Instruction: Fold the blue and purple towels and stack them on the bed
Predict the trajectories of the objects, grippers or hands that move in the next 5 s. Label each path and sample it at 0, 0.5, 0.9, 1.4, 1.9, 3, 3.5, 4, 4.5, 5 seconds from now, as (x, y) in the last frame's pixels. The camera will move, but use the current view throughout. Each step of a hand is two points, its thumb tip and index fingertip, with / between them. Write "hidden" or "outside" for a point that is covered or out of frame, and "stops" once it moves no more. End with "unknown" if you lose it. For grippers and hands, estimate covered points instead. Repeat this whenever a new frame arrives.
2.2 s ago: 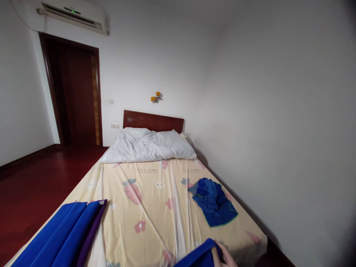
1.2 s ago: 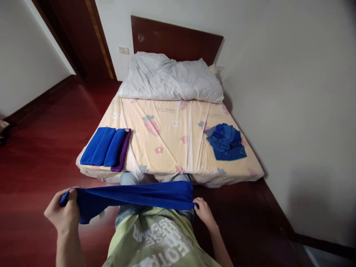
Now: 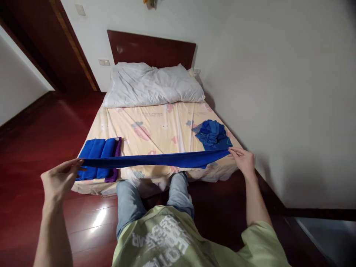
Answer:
blue towel: (159, 159) (164, 169) (164, 133) (160, 150) (160, 157) (162, 157) (162, 154) stops
left hand: (82, 162)/(79, 159) (101, 152)/(101, 151) (102, 121)/(104, 122) (121, 167)/(123, 166) (125, 176)/(126, 179) (129, 141)/(129, 142) (140, 145)/(136, 140) (142, 149)/(136, 142) (140, 159)/(136, 151) (137, 165)/(132, 156)
right hand: (229, 149)/(228, 148) (224, 149)/(226, 149) (224, 124)/(224, 125) (206, 149)/(204, 150) unknown

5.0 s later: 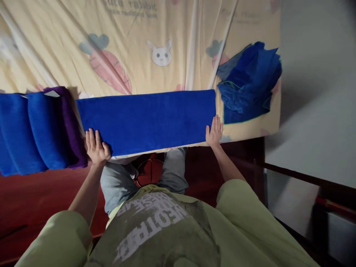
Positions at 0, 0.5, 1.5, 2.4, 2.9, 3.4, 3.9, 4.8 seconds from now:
blue towel: (149, 122) (151, 130) (151, 130) (151, 130) (152, 127) (152, 126) (152, 127) (153, 129)
left hand: (110, 145)/(97, 131) (120, 181)/(124, 168) (129, 184)/(132, 179) (133, 178)/(137, 174) (146, 101)/(149, 96) (153, 97)/(153, 97) (153, 97)/(153, 95) (150, 90)/(153, 87)
right hand: (208, 127)/(214, 117) (183, 166)/(181, 155) (161, 163)/(157, 159) (160, 151)/(156, 149) (160, 153)/(158, 150) (159, 153)/(157, 148) (160, 153)/(157, 149) (164, 155)/(161, 153)

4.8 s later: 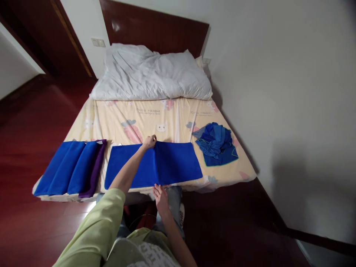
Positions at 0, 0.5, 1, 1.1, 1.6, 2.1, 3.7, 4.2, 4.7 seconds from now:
blue towel: (155, 164) (155, 166) (144, 153) (139, 156) (134, 200) (136, 216) (145, 170) stops
left hand: (156, 141)/(157, 140) (143, 127)/(141, 128) (84, 118)/(91, 110) (74, 119)/(83, 112) (64, 197)/(75, 179) (87, 182)/(95, 172) (119, 194)/(119, 192) (124, 183)/(123, 181) (129, 148)/(127, 146)
right hand: (160, 187)/(158, 186) (188, 174)/(184, 178) (206, 132)/(200, 132) (203, 132)/(197, 132) (196, 195)/(201, 199) (180, 169)/(183, 173) (167, 185)/(168, 186) (168, 187)/(170, 191) (168, 185)/(167, 187)

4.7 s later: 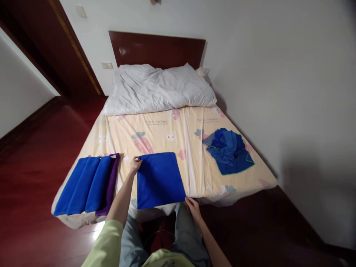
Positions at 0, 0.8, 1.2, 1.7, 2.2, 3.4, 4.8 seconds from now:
left hand: (142, 159)/(139, 158) (144, 192)/(142, 182) (138, 214)/(143, 200) (136, 216)/(139, 207) (136, 214)/(139, 204) (137, 210)/(143, 201) unknown
right hand: (185, 198)/(184, 200) (189, 203)/(189, 202) (191, 212)/(190, 211) (188, 212)/(188, 208) (187, 205)/(183, 196) (183, 197)/(180, 192) (185, 185)/(183, 186)

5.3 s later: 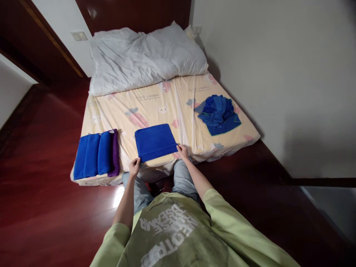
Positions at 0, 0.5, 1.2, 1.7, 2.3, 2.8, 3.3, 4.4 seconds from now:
blue towel: (156, 142) (156, 142) (155, 142) (155, 142) (155, 142) (154, 142) (155, 151) (154, 147)
left hand: (140, 158)/(141, 160) (139, 157)/(140, 158) (139, 156)/(139, 157) (143, 164)/(144, 158) (143, 162)/(148, 153) (140, 160)/(145, 153) (139, 171)/(144, 163) (138, 158)/(138, 157)
right hand: (177, 145)/(177, 148) (177, 144)/(176, 147) (176, 145)/(176, 147) (182, 150)/(180, 146) (176, 153)/(171, 146) (174, 153)/(169, 145) (177, 162)/(170, 158) (173, 149)/(173, 148)

